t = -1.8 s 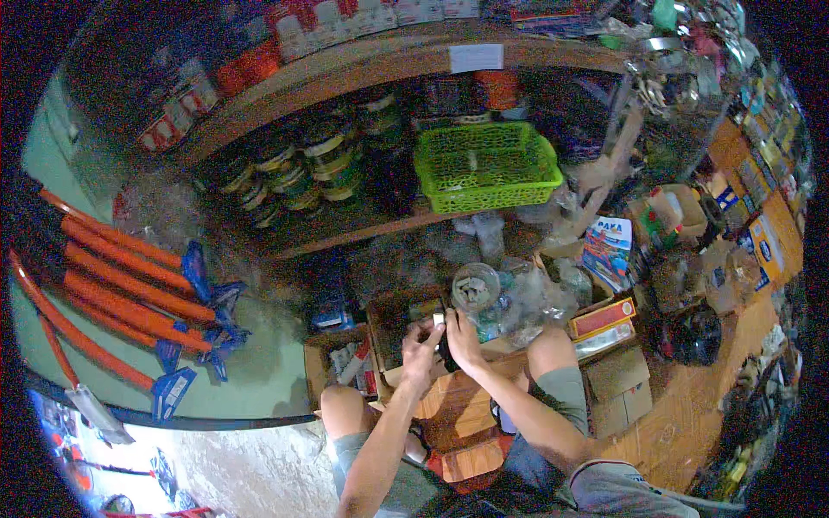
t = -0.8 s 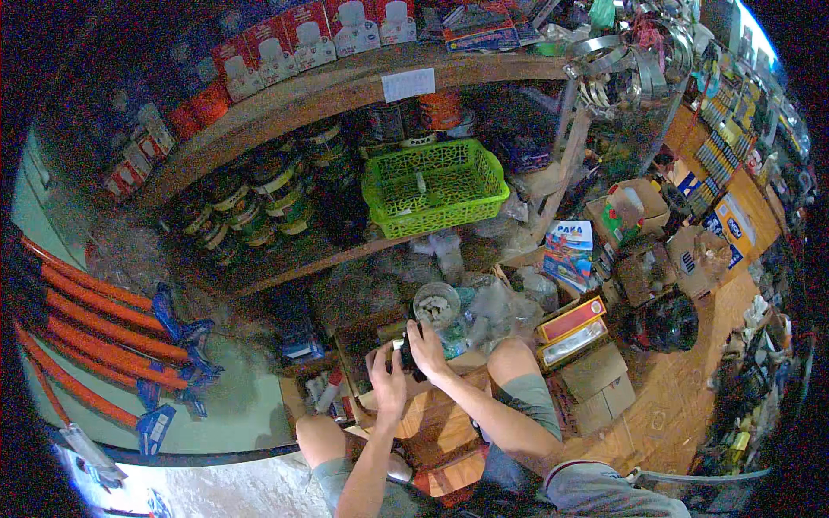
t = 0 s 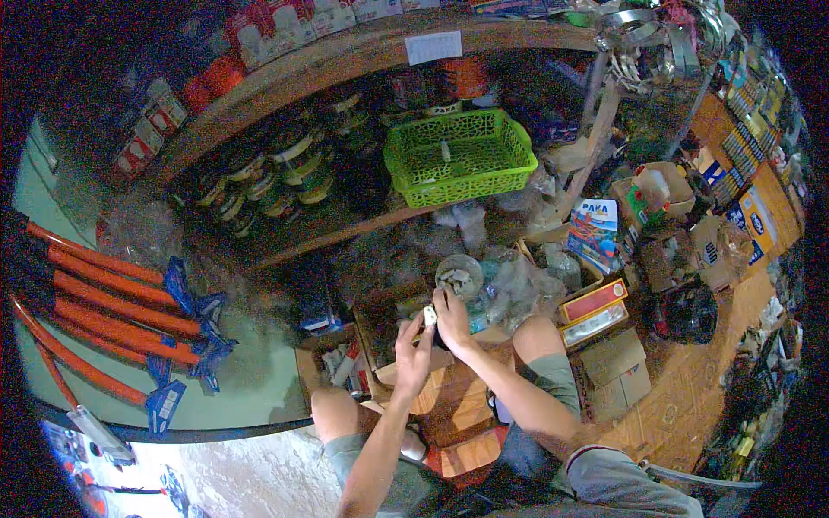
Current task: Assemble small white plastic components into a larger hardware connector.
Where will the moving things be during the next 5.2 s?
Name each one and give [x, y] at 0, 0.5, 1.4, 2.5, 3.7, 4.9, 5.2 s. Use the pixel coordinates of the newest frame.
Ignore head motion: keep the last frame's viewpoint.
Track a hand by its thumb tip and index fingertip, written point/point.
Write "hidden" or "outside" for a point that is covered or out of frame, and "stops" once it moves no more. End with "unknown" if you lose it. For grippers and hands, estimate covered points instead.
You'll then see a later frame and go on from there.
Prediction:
black cloth: [439, 335] [427, 327] [427, 348] [423, 346] [438, 331] [460, 360] [448, 366]
small white plastic connector: [429, 316] [423, 313] [415, 324] [416, 326] [429, 318] [406, 169] [419, 156]
left hand: [422, 325]/[420, 313] [430, 325]/[427, 318] [415, 329]/[416, 324] [415, 333]/[422, 331] [430, 331]/[428, 320] [407, 177]/[394, 160] [433, 217]/[438, 199]
right hand: [432, 296]/[431, 304] [437, 293]/[441, 297] [424, 322]/[425, 311] [420, 308]/[428, 314] [444, 285]/[445, 287] [420, 355]/[421, 358] [409, 367]/[409, 365]

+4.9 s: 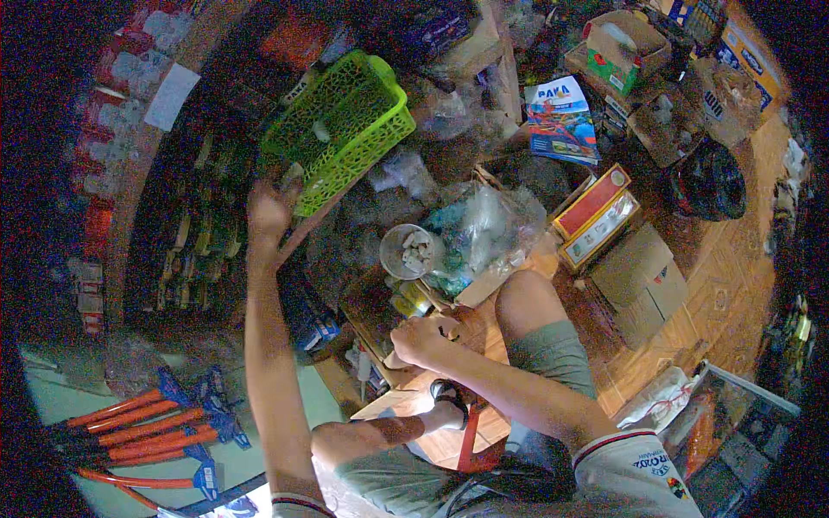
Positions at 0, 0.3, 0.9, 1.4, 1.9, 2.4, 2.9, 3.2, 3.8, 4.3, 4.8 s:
black cloth: [447, 334] [439, 343] [430, 373] [415, 361] [394, 342] [380, 332] [384, 300] [388, 323] [409, 483] [373, 476] outside
small white plastic connector: [293, 175] [300, 152] stops
small white plastic connector: hidden hidden hidden [383, 263] [369, 335] [363, 329] [374, 327] [376, 361] [392, 486] [364, 477] [334, 495]
left hand: [296, 183]/[279, 172] [333, 216]/[325, 196] [409, 272]/[413, 263] [379, 279]/[374, 263] [376, 344]/[366, 333] [370, 339]/[363, 327] [379, 340]/[374, 325] [378, 373]/[375, 352] [372, 493]/[381, 461] [351, 485]/[359, 460] [327, 509]/[337, 480]
right hand: [402, 346]/[406, 346] [397, 360]/[398, 357] [385, 386]/[384, 379] [398, 341]/[395, 330] [364, 308]/[379, 298] [352, 304]/[367, 306] [367, 308]/[386, 286] [368, 295]/[388, 275] [385, 468]/[400, 459] [353, 465]/[364, 455] [321, 504]/[342, 501]

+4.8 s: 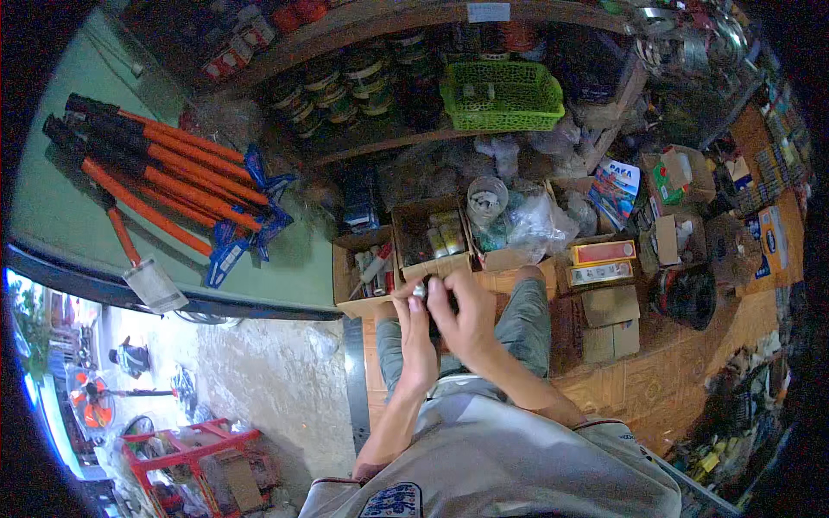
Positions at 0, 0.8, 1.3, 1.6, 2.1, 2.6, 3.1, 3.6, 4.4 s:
black cloth: [439, 308] [446, 283] [443, 296] [444, 300] [451, 324] [450, 336] [439, 337] [457, 308] [566, 358]
small white plastic connector: [420, 291] [430, 303] [416, 297] [416, 298] [426, 321] [437, 345] [432, 309] [435, 323] [464, 151]
left hand: [410, 300]/[424, 283] [416, 296]/[420, 300] [402, 289]/[414, 288] [398, 291]/[411, 297] [422, 319]/[431, 308] [415, 324]/[425, 329] [410, 313]/[421, 301] [414, 306]/[436, 299] [455, 145]/[466, 142]
right hand: [433, 279]/[443, 287] [441, 274]/[445, 277] [428, 276]/[442, 272] [430, 291]/[443, 285] [437, 331]/[444, 301] [438, 326]/[440, 315] [429, 339]/[439, 328] [436, 302]/[454, 304] [578, 335]/[570, 345]

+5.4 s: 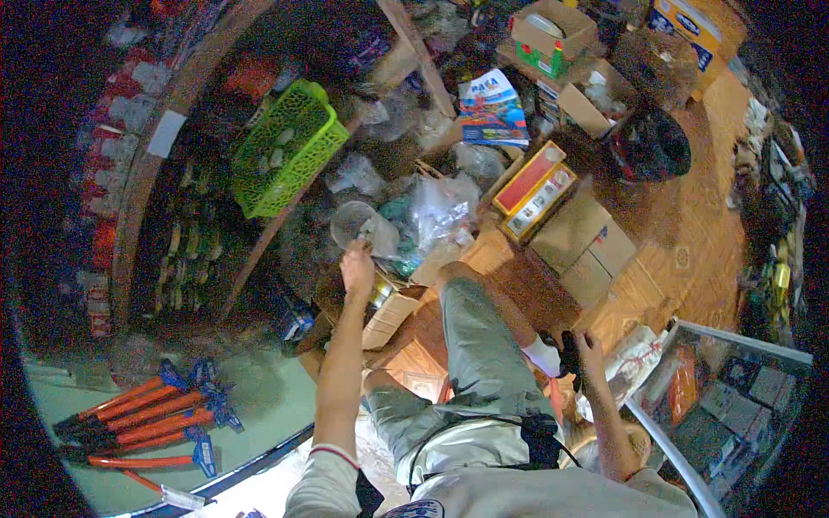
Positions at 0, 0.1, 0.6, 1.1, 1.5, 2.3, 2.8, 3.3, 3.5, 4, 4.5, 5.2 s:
clear plastic jar of white connectors: [363, 229] [362, 234] [389, 400] [455, 434] [452, 462] [445, 463] [480, 449] [456, 495] [383, 470] [332, 385] [286, 418] [286, 418]
black cloth: [569, 355] [569, 356] [544, 313] [372, 401] [410, 429] [398, 417] [497, 336] [479, 398] [472, 421] [458, 399] [442, 373] [330, 444]
small white plastic connector: hidden hidden hidden hidden hidden hidden [427, 451] [458, 470] [431, 466] [370, 450] [318, 432] [317, 433]
left hand: [364, 250]/[362, 243] [358, 262]/[357, 257] [394, 448]/[400, 438] outside/[431, 501] outside/[427, 505] [425, 513]/[438, 496] [428, 456]/[420, 442] [457, 469]/[453, 449] [390, 451]/[397, 435] [340, 375]/[339, 356] [319, 441]/[303, 427] [308, 434]/[307, 420]
right hand: [580, 328]/[571, 340] [580, 327]/[571, 338] [524, 293]/[529, 290] [375, 422]/[375, 409] [420, 449]/[418, 437] [401, 440]/[399, 426] [476, 334]/[480, 327] [524, 480]/[491, 428] [477, 451]/[432, 390] [394, 386]/[352, 328] [424, 354]/[429, 342] [307, 423]/[315, 416]

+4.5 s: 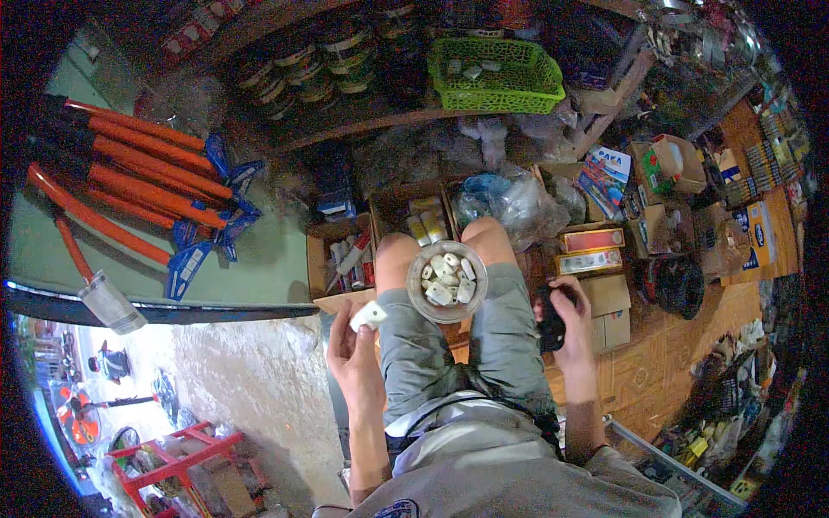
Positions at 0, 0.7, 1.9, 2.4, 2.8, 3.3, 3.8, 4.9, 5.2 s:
black cloth: [551, 320] [449, 332] [460, 325] [464, 336] [460, 334] [488, 310] [493, 298] [464, 345] [474, 344]
small white plastic connector: [368, 317] [426, 314] [441, 300] [427, 304] [425, 294] [457, 327] [469, 346] [439, 331] [438, 326]
left hand: [364, 327]/[348, 304] [418, 311]/[418, 295] [439, 313]/[418, 273] [444, 322]/[434, 289] [445, 318]/[433, 279] [462, 340]/[456, 310] [458, 350]/[456, 317] [428, 334]/[428, 310] [448, 341]/[438, 315]
right hand: [550, 297]/[554, 292] [448, 296]/[451, 295] [467, 285]/[470, 292] [449, 302]/[465, 308] [448, 297]/[468, 304] [461, 291]/[480, 294] [467, 278]/[483, 278] [464, 299]/[462, 310] [461, 311]/[471, 314]

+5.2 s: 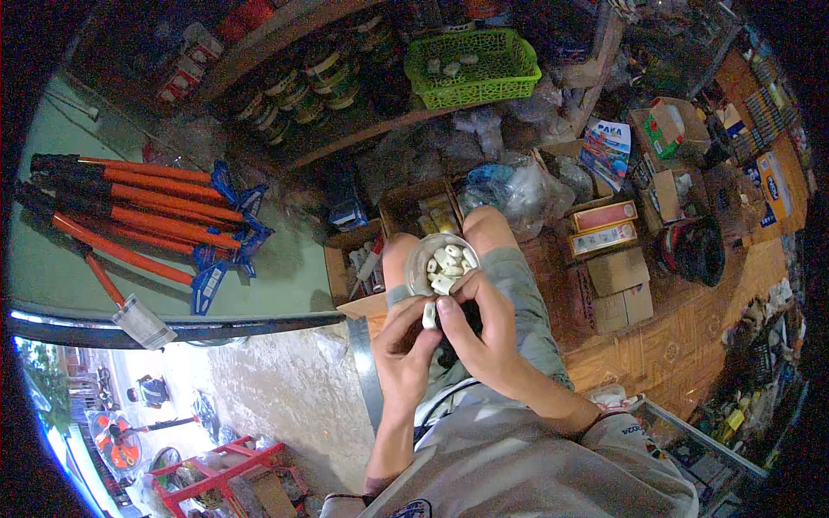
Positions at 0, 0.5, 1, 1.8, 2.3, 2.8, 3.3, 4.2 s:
black cloth: [460, 326] [462, 317] [444, 335] [463, 320] [451, 327] [463, 313] [440, 302] [452, 286]
small white plastic connector: [430, 313] [433, 319] [412, 306] [430, 318] [416, 309] [427, 303] [420, 315] [428, 303]
left hand: [440, 326]/[429, 303] [442, 336]/[428, 318] [416, 317]/[411, 309] [433, 325]/[429, 309] [407, 316]/[420, 306] [420, 308]/[424, 285] [424, 326]/[417, 298] [431, 322]/[420, 289]
right hand: [444, 296]/[455, 298] [443, 285]/[458, 298] [431, 305]/[449, 311] [449, 323]/[457, 301] [433, 326]/[445, 312] [440, 314]/[453, 305] [425, 283]/[432, 283] [444, 260]/[449, 262]

